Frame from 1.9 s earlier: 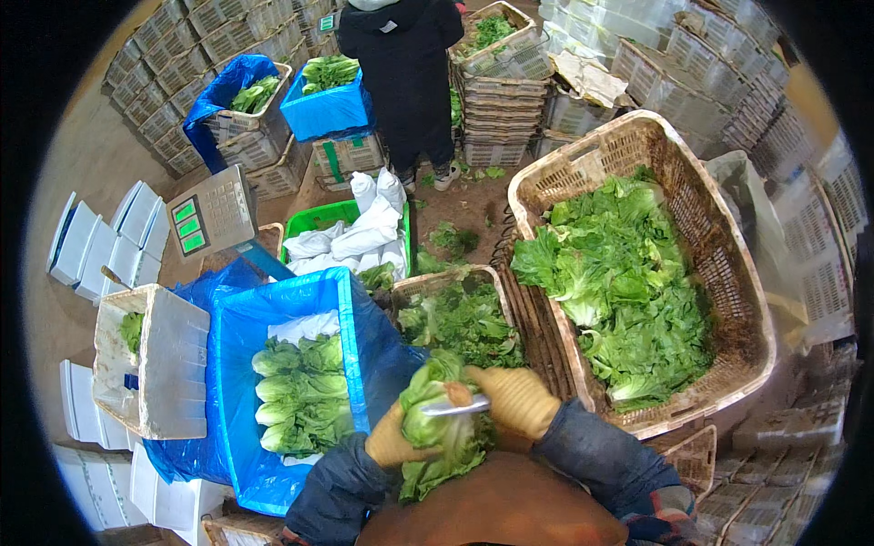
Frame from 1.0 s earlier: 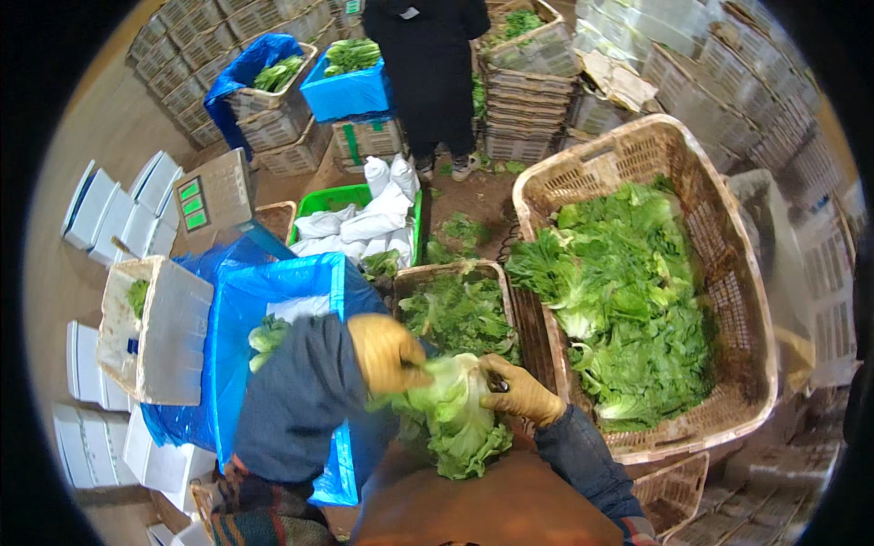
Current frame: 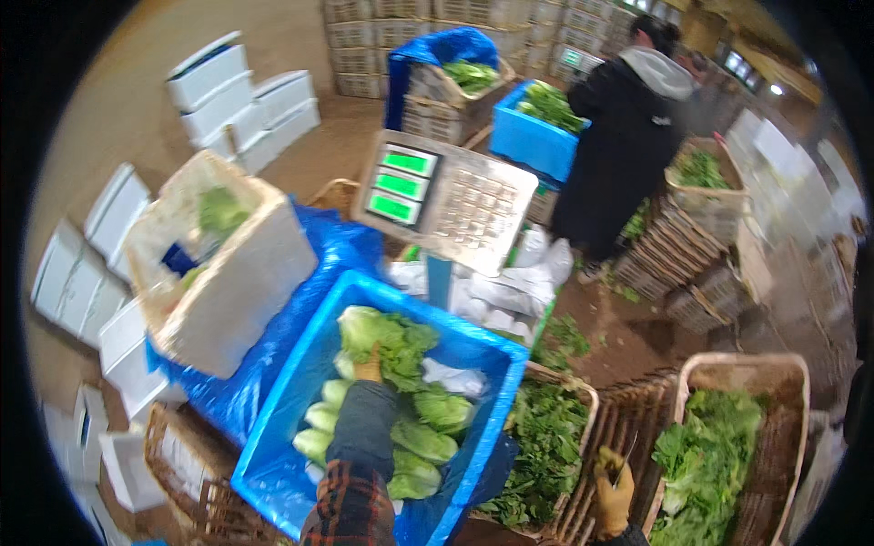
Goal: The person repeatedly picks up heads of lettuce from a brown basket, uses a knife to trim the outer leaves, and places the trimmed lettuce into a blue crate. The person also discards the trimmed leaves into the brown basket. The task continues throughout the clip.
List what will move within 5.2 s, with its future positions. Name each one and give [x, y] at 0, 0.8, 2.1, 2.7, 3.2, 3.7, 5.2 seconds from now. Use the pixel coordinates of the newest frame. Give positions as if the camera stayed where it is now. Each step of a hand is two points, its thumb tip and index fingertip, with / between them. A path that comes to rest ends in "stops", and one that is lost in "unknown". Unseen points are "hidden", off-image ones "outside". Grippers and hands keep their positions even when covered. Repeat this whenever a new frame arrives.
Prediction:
small knife: [621, 460] hidden [558, 529] [621, 508] hidden hidden [625, 482]
head of lettuce: hidden [680, 450] [540, 537] outside [633, 473] [600, 437] [587, 482]
left hand: [377, 339]/[356, 336] [532, 498]/[535, 479] outside/[529, 495] outside/[536, 517] [602, 494]/[611, 445] [565, 442]/[586, 409] [581, 469]/[588, 436]
right hand: [597, 466]/[605, 449] [699, 455]/[707, 440] [592, 540]/[600, 513] [619, 525]/[620, 515] [642, 493]/[634, 476] [595, 495]/[597, 480] [625, 497]/[636, 481]

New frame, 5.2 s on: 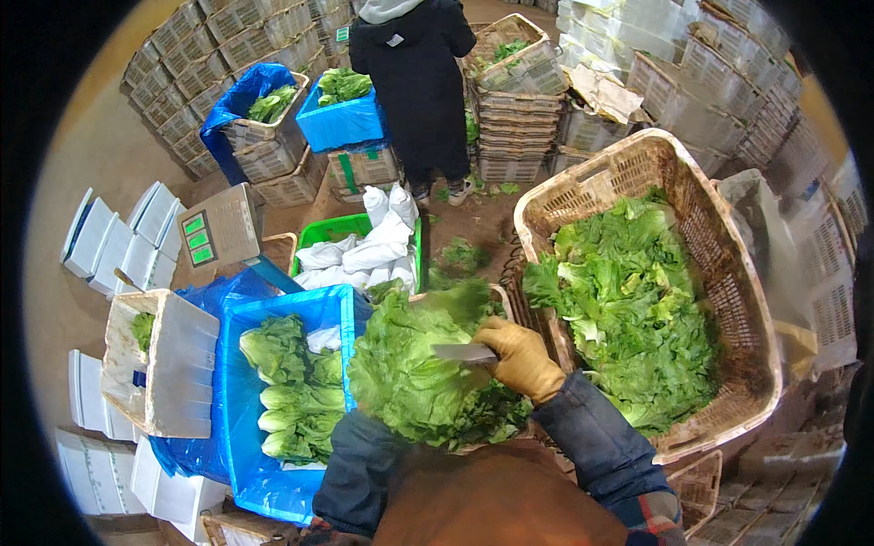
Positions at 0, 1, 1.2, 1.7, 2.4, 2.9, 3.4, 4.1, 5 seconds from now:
small knife: [467, 352] [522, 324] [473, 321] [349, 311] [230, 298] [387, 280] [570, 338] [660, 290] [646, 308]
head of lettuce: [421, 369] [352, 354] [445, 340] [385, 410] [306, 391] [303, 398] [283, 387] [277, 380] [277, 380]
head of lettuce: hidden hidden hidden hidden hidden hidden hidden [623, 305] [599, 339]
left hand: [388, 359]/[401, 329] [356, 353]/[363, 315] [448, 348]/[438, 322] [375, 429]/[329, 404] [285, 399]/[262, 403] [285, 407]/[262, 408] [256, 398]/[248, 398] [597, 285]/[580, 280] [506, 374]/[485, 333]
right hand: [483, 366]/[478, 346] [508, 347]/[531, 309] [510, 339]/[499, 306] [354, 411]/[355, 387] [238, 313]/[239, 306] [394, 298]/[383, 279] [584, 352]/[581, 317] [648, 284]/[657, 285] [629, 324]/[644, 318]

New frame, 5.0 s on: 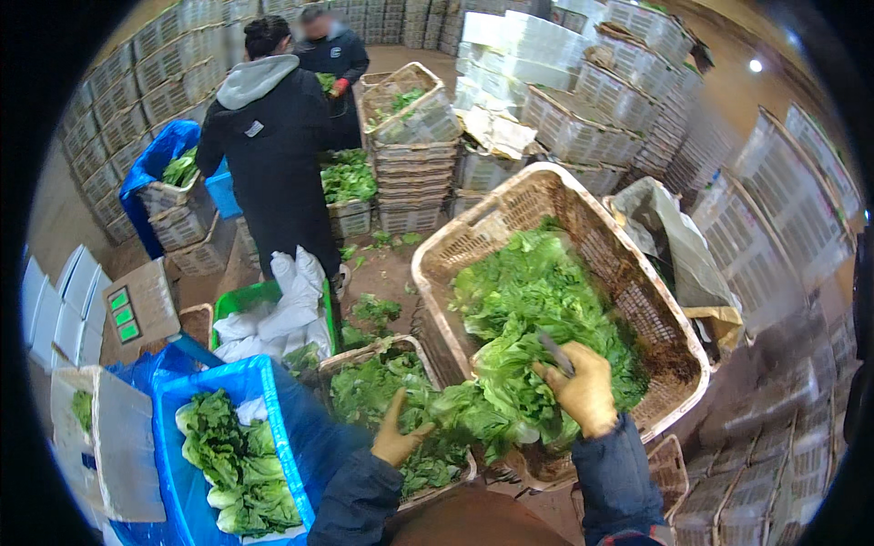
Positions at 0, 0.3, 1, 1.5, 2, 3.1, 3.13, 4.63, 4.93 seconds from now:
small knife: [556, 354] [503, 393] [397, 457] [496, 366] [442, 384] [436, 357] [430, 356] [356, 408] [612, 301]
head of lettuce: [512, 389] [418, 407] [378, 498] [435, 424] [349, 403] [232, 443] [235, 443] [222, 476] [228, 501]
left hand: [430, 429]/[404, 392] [400, 414]/[397, 393] [386, 493]/[364, 449] [338, 397]/[309, 352] [292, 431]/[284, 408] [230, 441]/[231, 414] [234, 440]/[234, 412] [236, 482]/[217, 501] [187, 492]/[168, 487]
right hand: [540, 371]/[556, 363] [449, 467]/[449, 443] [435, 443]/[424, 427] [462, 397]/[438, 394] [417, 412]/[410, 392] [426, 366]/[433, 356] [423, 372]/[435, 354] [341, 421]/[342, 396] [596, 325]/[608, 304]

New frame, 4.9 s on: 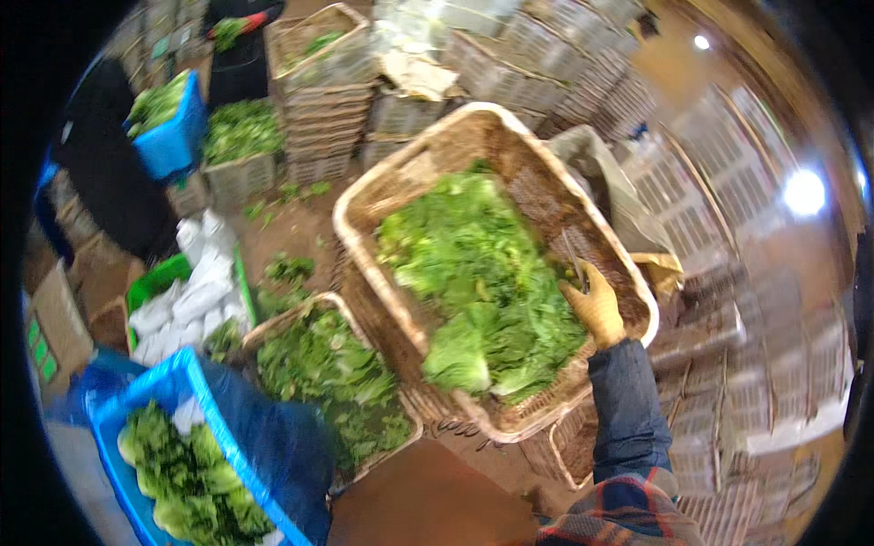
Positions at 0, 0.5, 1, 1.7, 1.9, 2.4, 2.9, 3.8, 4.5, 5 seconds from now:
small knife: [575, 262] [505, 307] [456, 355] [334, 462] [339, 468] [400, 326] [395, 315] [386, 293] [438, 303] [464, 307]
head of lettuce: [462, 351] [474, 341] [428, 338] [347, 494] [348, 501] [363, 443] [283, 422] [329, 393] outside outside
left hand: [152, 513]/[135, 512] [456, 397]/[462, 375] [403, 387]/[388, 345] [345, 488]/[316, 447] [359, 499]/[330, 454] [282, 427]/[248, 369] [215, 440]/[215, 429] [349, 452]/[333, 422] outside [183, 538]/[174, 540]
right hand: [557, 286]/[570, 264] [509, 328]/[511, 318] [480, 394]/[485, 369] [369, 440]/[338, 413] [375, 434]/[348, 412] [405, 364]/[371, 359] [375, 370]/[364, 330] [392, 339]/[345, 314] [234, 488]/[206, 458] [451, 324]/[456, 299]

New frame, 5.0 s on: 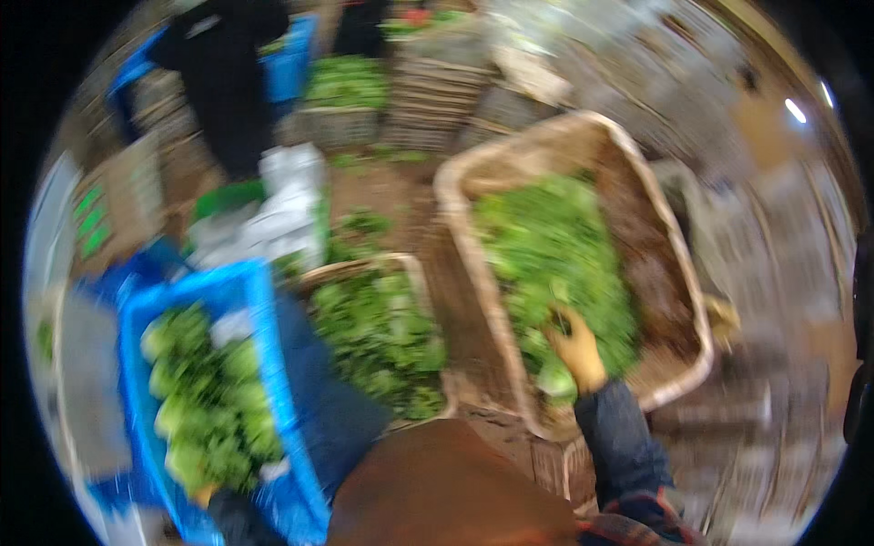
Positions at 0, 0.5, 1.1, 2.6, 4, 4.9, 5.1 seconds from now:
small knife: [561, 319] [579, 350] [626, 324] [484, 318] hidden [458, 299] [356, 366]
head of lettuce: [209, 464] [214, 474] [222, 490] stops
head of lettuce: [563, 371] [578, 368] [569, 313] [415, 376] [384, 408] [396, 370] [304, 409]
left hand: [176, 438]/[166, 437] [401, 372]/[400, 340] [462, 357]/[459, 324] [350, 309]/[335, 263] [334, 390]/[339, 384] [346, 413]/[272, 376] [369, 417]/[261, 396]
right hand: [545, 331]/[555, 310] [599, 362]/[587, 345] [591, 342]/[596, 320] [478, 345]/[453, 343] [432, 366]/[423, 356] [427, 345]/[411, 323] [363, 427]/[321, 354]

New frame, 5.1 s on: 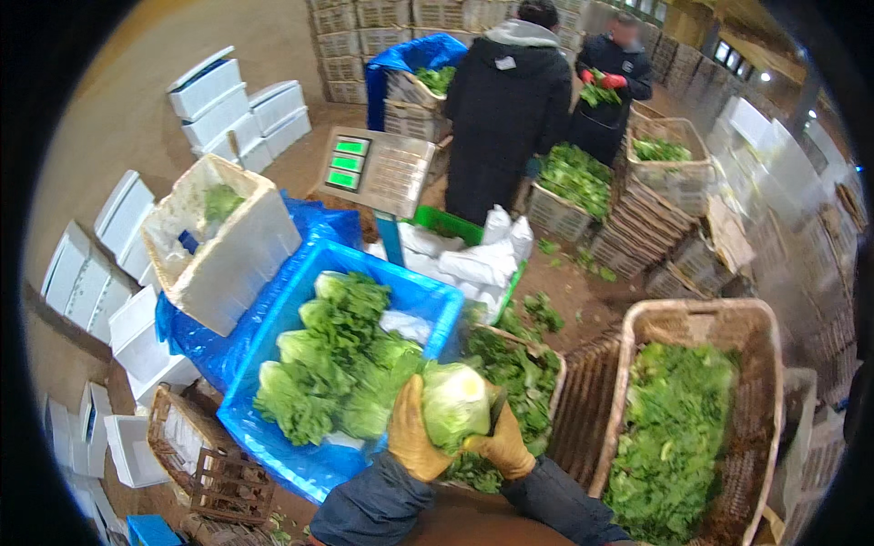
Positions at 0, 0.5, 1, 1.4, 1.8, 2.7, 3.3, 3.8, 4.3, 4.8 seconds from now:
small knife: [497, 407] [590, 454] [644, 477] [701, 389] [680, 410] [703, 411] [598, 492] [487, 483] [617, 432] [578, 443]
head of lettuce: [455, 405] [407, 313] hidden hidden hidden [398, 317] stops
head of lettuce: hidden hidden [707, 380] [710, 373] [711, 380] [691, 379] [541, 432] [501, 489] [561, 454] [600, 392]
left hand: [471, 446]/[415, 375] [391, 334]/[409, 306] [443, 330]/[451, 296] [684, 376]/[686, 357] [671, 381]/[671, 374] [622, 417]/[622, 389] [501, 443]/[518, 409] [458, 518]/[488, 474] [498, 420]/[504, 356] [543, 365]/[555, 355]
right hand: [473, 448]/[473, 381] [494, 476]/[484, 461] [635, 478]/[642, 470] [687, 409]/[689, 403] [673, 422]/[670, 418] [699, 405]/[702, 400] [592, 501]/[599, 474] [535, 490]/[539, 458] [597, 462]/[570, 441] [560, 452]/[549, 456]

